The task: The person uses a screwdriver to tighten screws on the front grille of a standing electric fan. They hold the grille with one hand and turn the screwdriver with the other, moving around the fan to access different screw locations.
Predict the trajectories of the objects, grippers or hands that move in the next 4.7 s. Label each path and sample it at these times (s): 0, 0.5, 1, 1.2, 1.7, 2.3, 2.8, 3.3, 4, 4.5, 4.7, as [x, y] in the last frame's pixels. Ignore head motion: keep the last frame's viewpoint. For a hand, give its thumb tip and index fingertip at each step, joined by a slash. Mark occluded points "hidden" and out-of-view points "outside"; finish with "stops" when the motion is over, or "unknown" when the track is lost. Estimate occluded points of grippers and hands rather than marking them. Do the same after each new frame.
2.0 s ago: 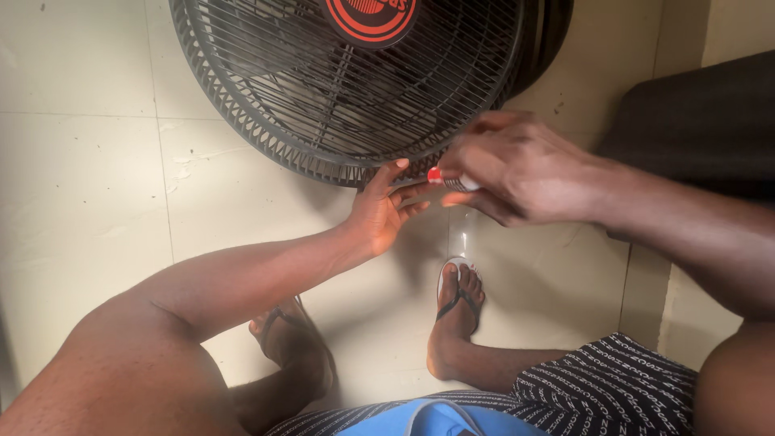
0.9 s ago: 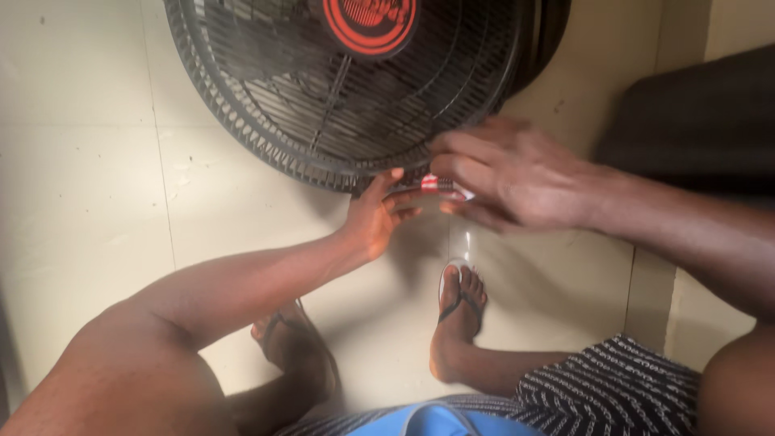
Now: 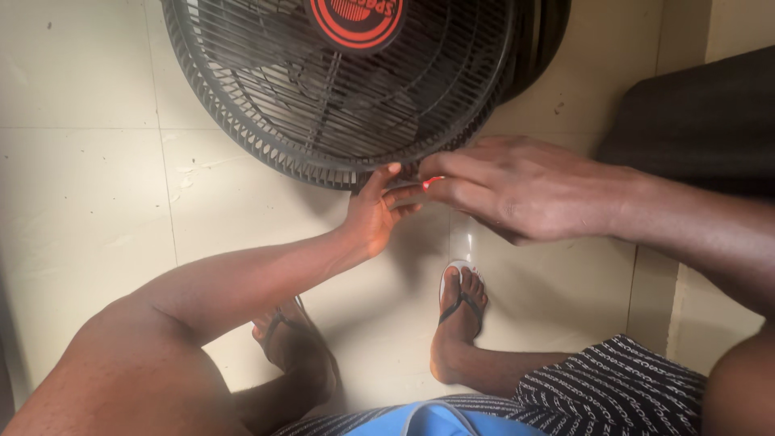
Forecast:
red, white and black screwdriver: [431, 184] [429, 181] [426, 178] [422, 178] [423, 181] [431, 170] [428, 177] [437, 168] [440, 169] [437, 179] [438, 176]
right hand: [475, 213]/[430, 186] [431, 211]/[430, 186] [426, 198]/[452, 169] [444, 199]/[434, 169] [443, 203]/[443, 175] [424, 191]/[469, 159] [450, 200]/[446, 169] [441, 189]/[477, 160] [446, 194]/[475, 162] [473, 194]/[453, 166] [471, 193]/[460, 169]

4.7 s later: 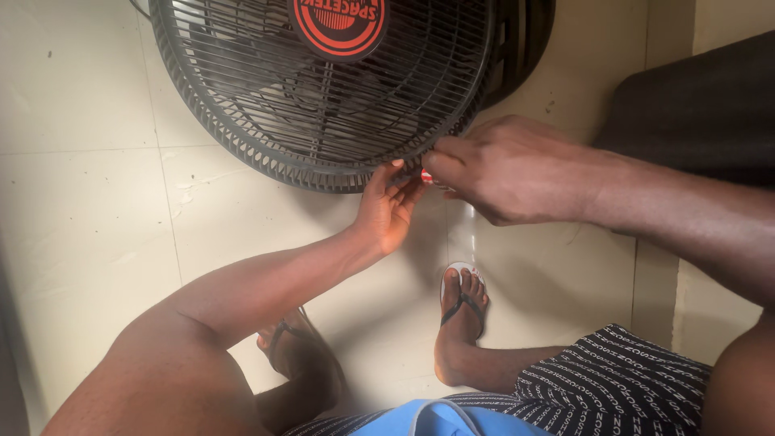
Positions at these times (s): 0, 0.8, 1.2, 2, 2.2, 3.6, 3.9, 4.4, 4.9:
red, white and black screwdriver: [431, 179] [494, 142] [496, 163] [528, 128] [530, 112] [462, 200] [450, 188] hidden hidden
black fan grille with red logo: [326, 76] [320, 76] [321, 74] [361, 67] [361, 66] [345, 108] [354, 104] [349, 98] [342, 100]
left hand: [396, 164]/[404, 166] [393, 161]/[405, 163] [350, 181]/[352, 173] [246, 129]/[212, 101] [239, 88]/[178, 64] [248, 170]/[241, 145] [336, 212]/[342, 182] [360, 209]/[368, 193] [276, 177]/[290, 146]
right hand: [464, 195]/[452, 171] [485, 157]/[499, 131] [466, 182]/[471, 172] [498, 79]/[509, 61] [509, 67]/[535, 30] [445, 200]/[449, 197] [433, 191]/[434, 173] [432, 188]/[424, 171] [434, 192]/[430, 183]

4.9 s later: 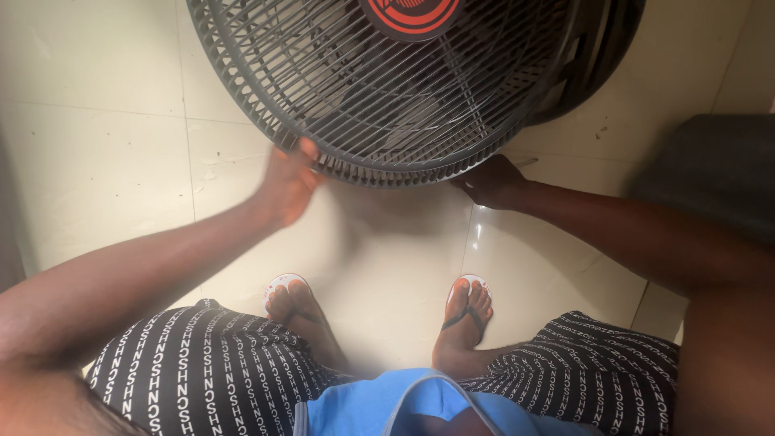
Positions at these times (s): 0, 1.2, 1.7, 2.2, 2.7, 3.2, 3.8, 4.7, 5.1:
red, white and black screwdriver: hidden [484, 215] [499, 157] [462, 208] [495, 157] [495, 153] [448, 198] stops
left hand: [308, 140]/[323, 115] [354, 148]/[366, 146] [343, 133]/[359, 137] [345, 136]/[361, 145] [347, 138]/[363, 144] [347, 138]/[365, 145] [348, 139]/[364, 144] [379, 177]/[386, 168] [407, 186]/[413, 183]
right hand: [455, 184]/[452, 175] [455, 213]/[449, 204] [442, 195]/[434, 189] [435, 197]/[431, 191] [428, 182]/[429, 185] [427, 179]/[427, 183] [424, 181]/[423, 178] [425, 184]/[427, 182] [423, 188]/[425, 184]

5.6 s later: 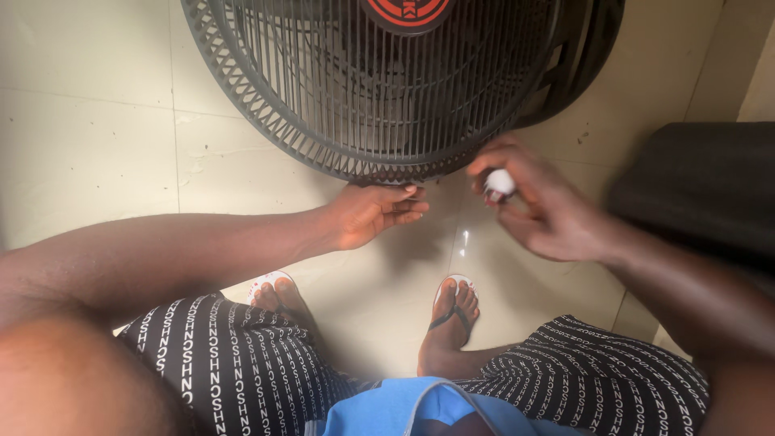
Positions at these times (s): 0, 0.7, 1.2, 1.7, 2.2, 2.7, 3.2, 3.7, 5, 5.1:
red, white and black screwdriver: [498, 185] [515, 168] [511, 168] [505, 175] [504, 176] [493, 190] [470, 187] [483, 182] [464, 187] [464, 195]
right hand: [496, 208]/[472, 173] [517, 180]/[547, 141] [508, 182]/[539, 145] [504, 189]/[531, 153] [501, 192]/[530, 155] [474, 203]/[513, 175] [474, 208]/[477, 177] [457, 173]/[492, 161] [480, 214]/[467, 169] [481, 218]/[471, 176]

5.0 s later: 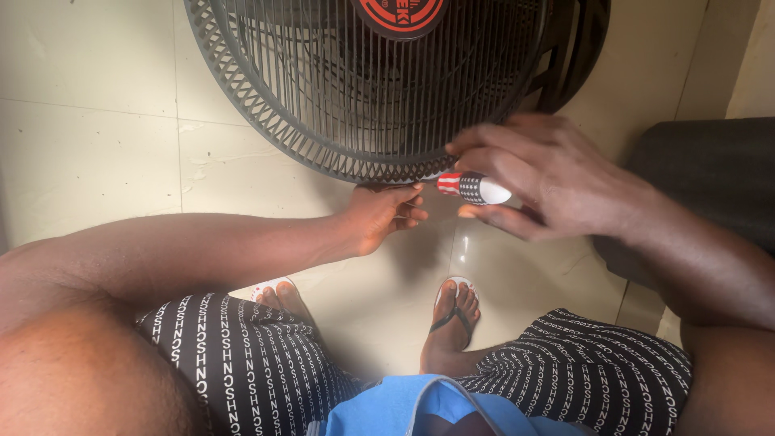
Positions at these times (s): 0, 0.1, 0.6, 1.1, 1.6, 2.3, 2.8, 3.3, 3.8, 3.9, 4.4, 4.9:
red, white and black screwdriver: [466, 188] [466, 195] [466, 183] [463, 188] [469, 190] [467, 197] [458, 181] [454, 190] [462, 188] [462, 185] [443, 188] [456, 187]
left hand: [418, 187]/[420, 190] [418, 187]/[419, 190] [419, 188]/[418, 190] [419, 186]/[418, 190] [418, 187]/[416, 191] [416, 187]/[416, 190] [416, 188]/[416, 191] [414, 180]/[415, 189] [381, 163]/[384, 159] [383, 163]/[383, 157] [392, 169]/[391, 159] [390, 163]/[392, 157]
right hand: [482, 214]/[469, 169] [484, 219]/[473, 176] [486, 220]/[457, 196] [490, 219]/[454, 187] [496, 222]/[496, 176] [477, 229]/[495, 186] [474, 223]/[468, 187] [488, 214]/[469, 182] [487, 222]/[459, 189] [479, 222]/[462, 185] [479, 220]/[469, 188] [470, 217]/[478, 181]

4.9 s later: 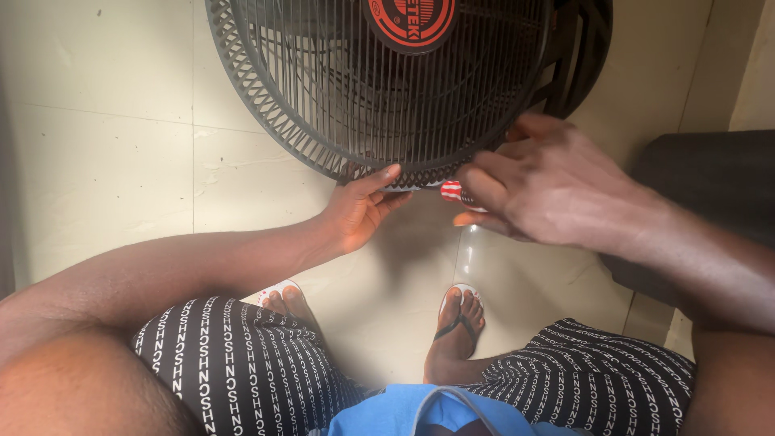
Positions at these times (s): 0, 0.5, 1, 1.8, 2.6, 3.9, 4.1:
red, white and black screwdriver: [458, 193] [451, 195] [459, 187] [447, 190] hidden [430, 192] [442, 188]
right hand: [471, 222]/[479, 187] [476, 219]/[474, 187] [474, 218]/[485, 179] [463, 223]/[475, 188] [473, 216]/[460, 191] [460, 219]/[459, 194] [457, 220]/[477, 188]

